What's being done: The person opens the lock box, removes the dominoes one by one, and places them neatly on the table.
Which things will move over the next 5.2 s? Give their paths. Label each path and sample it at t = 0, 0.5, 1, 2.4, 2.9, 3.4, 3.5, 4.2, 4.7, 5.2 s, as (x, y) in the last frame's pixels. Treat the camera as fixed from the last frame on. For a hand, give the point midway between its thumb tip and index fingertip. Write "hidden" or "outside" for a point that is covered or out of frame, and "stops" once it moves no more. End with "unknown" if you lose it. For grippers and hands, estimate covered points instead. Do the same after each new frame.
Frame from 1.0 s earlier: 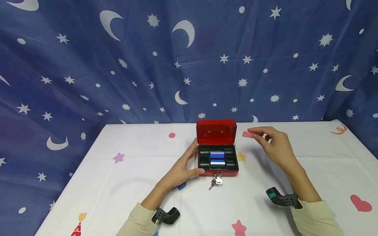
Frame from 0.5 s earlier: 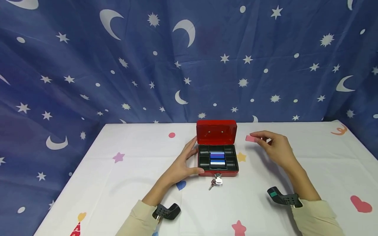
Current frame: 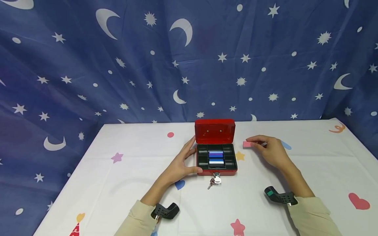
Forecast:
right hand: (249, 143) (248, 145) (248, 146) (248, 139) (243, 138) (233, 143) (231, 144) (220, 152) (217, 154) (217, 154)

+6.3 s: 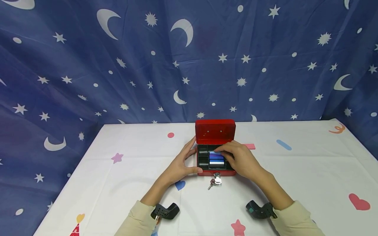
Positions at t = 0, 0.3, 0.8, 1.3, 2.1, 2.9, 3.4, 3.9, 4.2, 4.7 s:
light blue domino: (216, 153) (216, 151) (222, 148) (228, 145) (232, 144) (241, 143) (250, 144) (258, 144) (262, 145) (264, 148)
right hand: (218, 153) (219, 151) (225, 147) (231, 144) (235, 143) (244, 142) (253, 143) (261, 142) (264, 142) (267, 145)

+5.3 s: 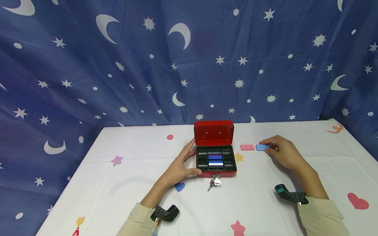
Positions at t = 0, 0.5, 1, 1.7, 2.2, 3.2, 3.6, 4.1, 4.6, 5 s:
right hand: (263, 148) (264, 147) (263, 147) (263, 140) (260, 136) (248, 140) (243, 142) (234, 147) (225, 152) (221, 155)

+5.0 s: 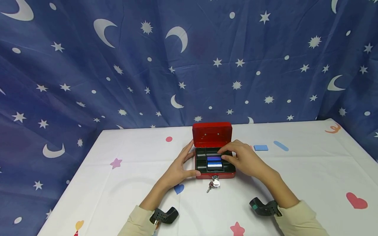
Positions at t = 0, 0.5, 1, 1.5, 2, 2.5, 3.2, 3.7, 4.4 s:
purple domino: (214, 159) (214, 159) (213, 159) (213, 160) (213, 158) (213, 156) (218, 152) (221, 150) (227, 145)
right hand: (220, 156) (217, 158) (215, 160) (215, 159) (216, 157) (217, 155) (222, 152) (225, 149) (230, 145)

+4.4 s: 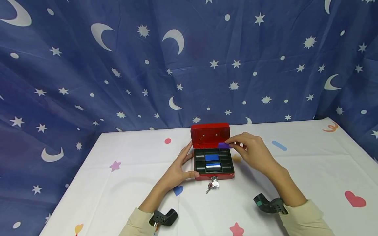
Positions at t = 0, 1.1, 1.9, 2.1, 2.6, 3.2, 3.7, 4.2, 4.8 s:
purple domino: (224, 146) (233, 141) (244, 138) (245, 139) (249, 146) (250, 149) (249, 154) stops
right hand: (228, 145) (236, 140) (247, 138) (248, 139) (252, 145) (251, 148) (250, 152) stops

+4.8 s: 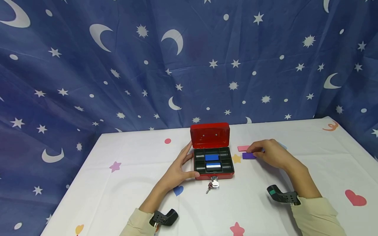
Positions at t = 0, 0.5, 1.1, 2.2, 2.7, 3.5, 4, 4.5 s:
right hand: (250, 154) (248, 156) (249, 155) (237, 149) (229, 150) (216, 157) (214, 158) (212, 159)

